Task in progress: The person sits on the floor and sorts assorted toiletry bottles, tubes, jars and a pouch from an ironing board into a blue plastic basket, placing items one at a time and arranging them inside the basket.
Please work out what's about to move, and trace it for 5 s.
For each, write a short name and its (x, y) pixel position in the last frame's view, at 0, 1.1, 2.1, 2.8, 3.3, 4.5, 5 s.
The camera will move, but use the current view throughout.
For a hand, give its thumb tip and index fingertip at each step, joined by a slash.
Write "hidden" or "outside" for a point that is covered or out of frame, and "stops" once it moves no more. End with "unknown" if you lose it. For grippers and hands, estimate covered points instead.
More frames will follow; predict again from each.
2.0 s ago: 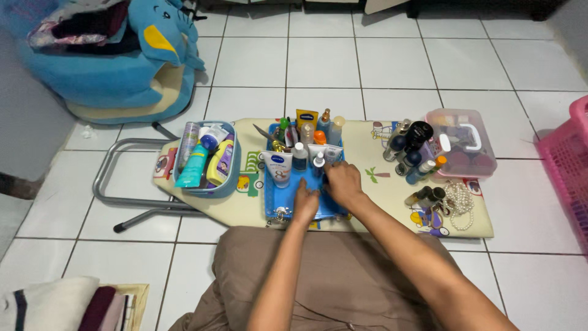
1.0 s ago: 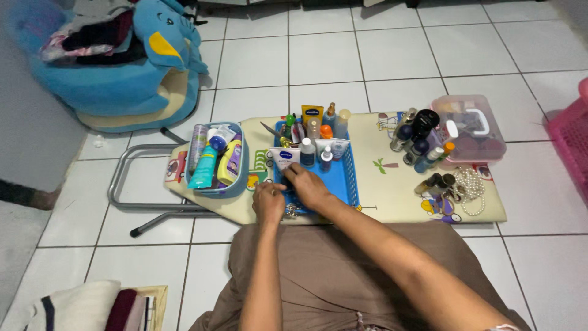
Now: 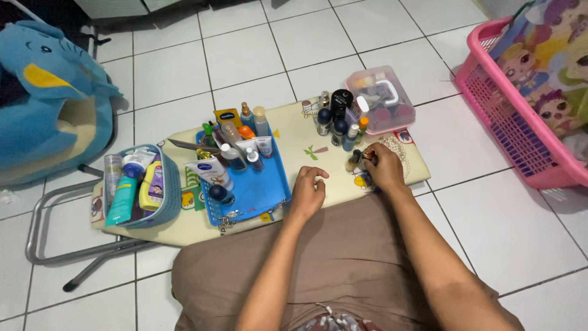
small glass perfume bottle with gold cap: (367, 160) (229, 206) (219, 211) stops
black round jar: (342, 98) (342, 98) (342, 98) (342, 98) (335, 100) (260, 194) (266, 193)
left hand: (320, 180)/(326, 175) (202, 206)/(205, 203) (202, 204)/(204, 202) (291, 154)/(295, 150) (306, 143)/(310, 142) (250, 186)/(249, 185) (270, 196)/(263, 190)
right hand: (366, 164)/(370, 154) (225, 205)/(223, 194) (230, 209)/(218, 199) (341, 124)/(340, 121) (331, 108)/(334, 90) (265, 206)/(252, 182) (271, 206)/(260, 188)

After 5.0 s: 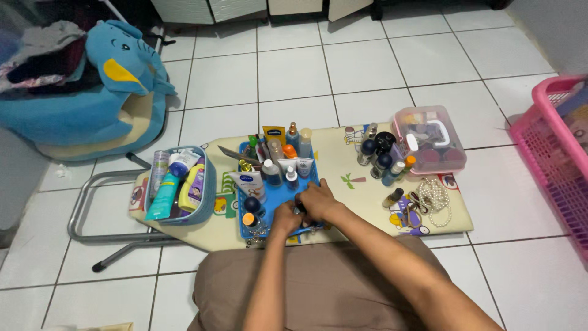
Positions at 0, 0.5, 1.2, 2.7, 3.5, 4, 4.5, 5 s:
black round jar: (301, 211) (308, 210) (306, 208) (277, 206) (268, 207) (305, 205) (310, 207) (310, 208)
black round jar: (385, 142) (385, 142) (382, 136) (307, 191) (303, 219) (311, 218) (311, 218) hidden
left hand: (305, 215)/(298, 207) (320, 214)/(304, 202) (317, 213)/(302, 199) (286, 211)/(265, 190) (279, 218)/(259, 195) (310, 218)/(298, 195) (314, 194)/(299, 187) (314, 199)/(308, 200)
right hand: (307, 226)/(299, 206) (388, 121)/(385, 116) (388, 145)/(378, 131) (313, 203)/(304, 181) (312, 220)/(300, 211) (341, 191)/(333, 174) (368, 168)/(363, 157) (374, 122)/(372, 113)

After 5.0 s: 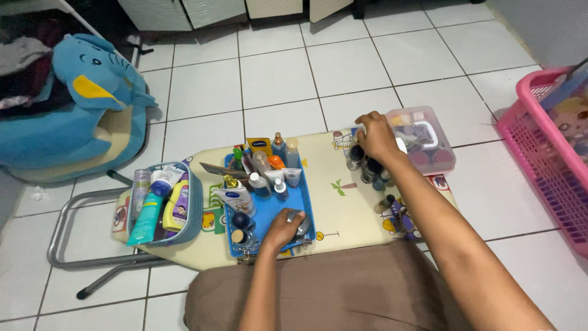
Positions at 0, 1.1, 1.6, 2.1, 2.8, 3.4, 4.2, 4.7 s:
slim clear spray bottle with silver cap: (359, 133) (308, 168) (292, 184) (291, 180) (291, 189) stops
roll-on bottle with navy cap: (356, 156) (356, 156) (356, 156) (356, 156) (348, 159) (274, 185) (254, 203) (257, 200)
left hand: (302, 213)/(296, 213) (278, 203)/(279, 201) (287, 203)/(296, 197) (292, 196)/(295, 199) (269, 221)/(274, 217) (273, 221)/(271, 213) (272, 212)/(271, 200) (270, 217)/(264, 205)
right hand: (359, 131)/(357, 121) (311, 154)/(310, 144) (292, 181)/(287, 176) (290, 188)/(292, 172) (347, 166)/(347, 161) (272, 198)/(267, 177) (260, 211)/(251, 200) (350, 170)/(341, 162)

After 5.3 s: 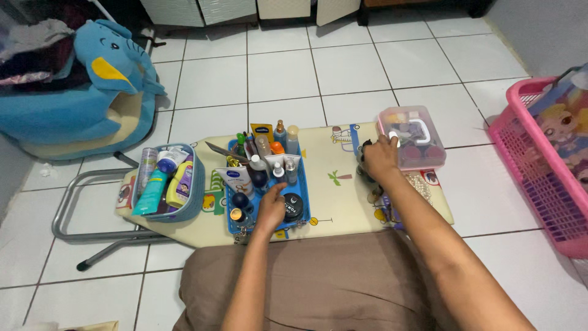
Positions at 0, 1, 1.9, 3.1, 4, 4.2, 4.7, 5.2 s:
roll-on bottle with navy cap: (367, 163) (278, 181) stops
small blue bottle with white cap: (380, 168) (380, 168) (380, 168) (347, 158) (284, 172) (283, 171) (288, 176) (288, 176)
left hand: (281, 197)/(284, 183) (275, 201)/(275, 193) (277, 195)/(280, 194) (274, 180)/(272, 171) (280, 198)/(286, 191) (277, 197)/(285, 188) (286, 187)/(292, 183) (312, 188)/(319, 183)
right hand: (370, 159)/(370, 158) (275, 189)/(275, 175) (276, 178)/(272, 174) (353, 154)/(356, 140) (288, 182)/(283, 178) (287, 178)/(279, 167) (364, 143)/(362, 137) (366, 145)/(365, 145)

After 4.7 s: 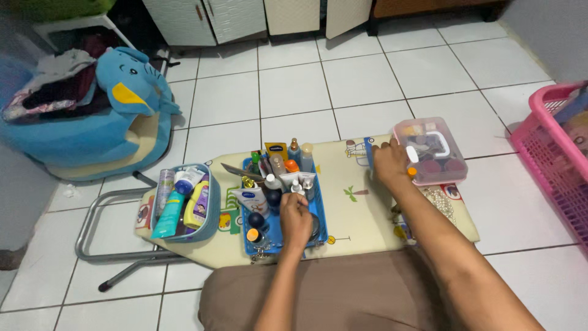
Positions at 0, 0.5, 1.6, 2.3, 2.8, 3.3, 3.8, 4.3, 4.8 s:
small clear bottle with black nozzle cap: (376, 154) (379, 157) (311, 203) stops
small amber bottle with black cap: (392, 210) (392, 210) (392, 210) (396, 208) (400, 206) (307, 192) (269, 211) stops
left hand: (299, 207)/(305, 204) (325, 208)/(333, 203) (305, 221)/(300, 214) (329, 207)/(324, 197) (376, 213)/(376, 204) (305, 213)/(303, 210) (283, 224)/(282, 213) (282, 223)/(273, 208) (331, 194)/(307, 174)
right hand: (377, 159)/(375, 153) (379, 161)/(378, 161) (315, 206)/(313, 201) (371, 195)/(375, 181) (399, 207)/(398, 195) (312, 193)/(313, 181) (270, 214)/(268, 206) (273, 214)/(268, 203) (342, 178)/(343, 171)

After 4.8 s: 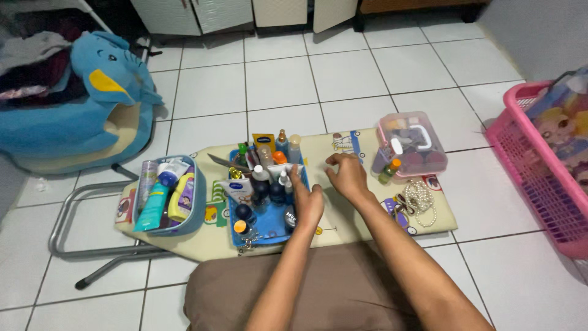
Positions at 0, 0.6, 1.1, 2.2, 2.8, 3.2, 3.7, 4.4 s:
lilac tube: (380, 161) (350, 158) (318, 154) (263, 201) (268, 201) stops
green bottle with orange cap: (390, 171) (390, 171) (390, 171) (390, 171) (390, 171) (391, 167) (389, 174) (290, 173)
left hand: (316, 185)/(293, 165) (361, 180)/(357, 171) (316, 190)/(302, 175) (265, 212)/(260, 207) (312, 197)/(303, 185) (370, 190)/(368, 183) (385, 196)/(382, 191) (257, 190)/(259, 182)
right hand: (328, 170)/(329, 163) (377, 162)/(377, 155) (327, 146)/(329, 144) (266, 199)/(262, 196) (337, 172)/(337, 165) (397, 163)/(401, 155) (393, 170)/(399, 163) (293, 164)/(296, 156)

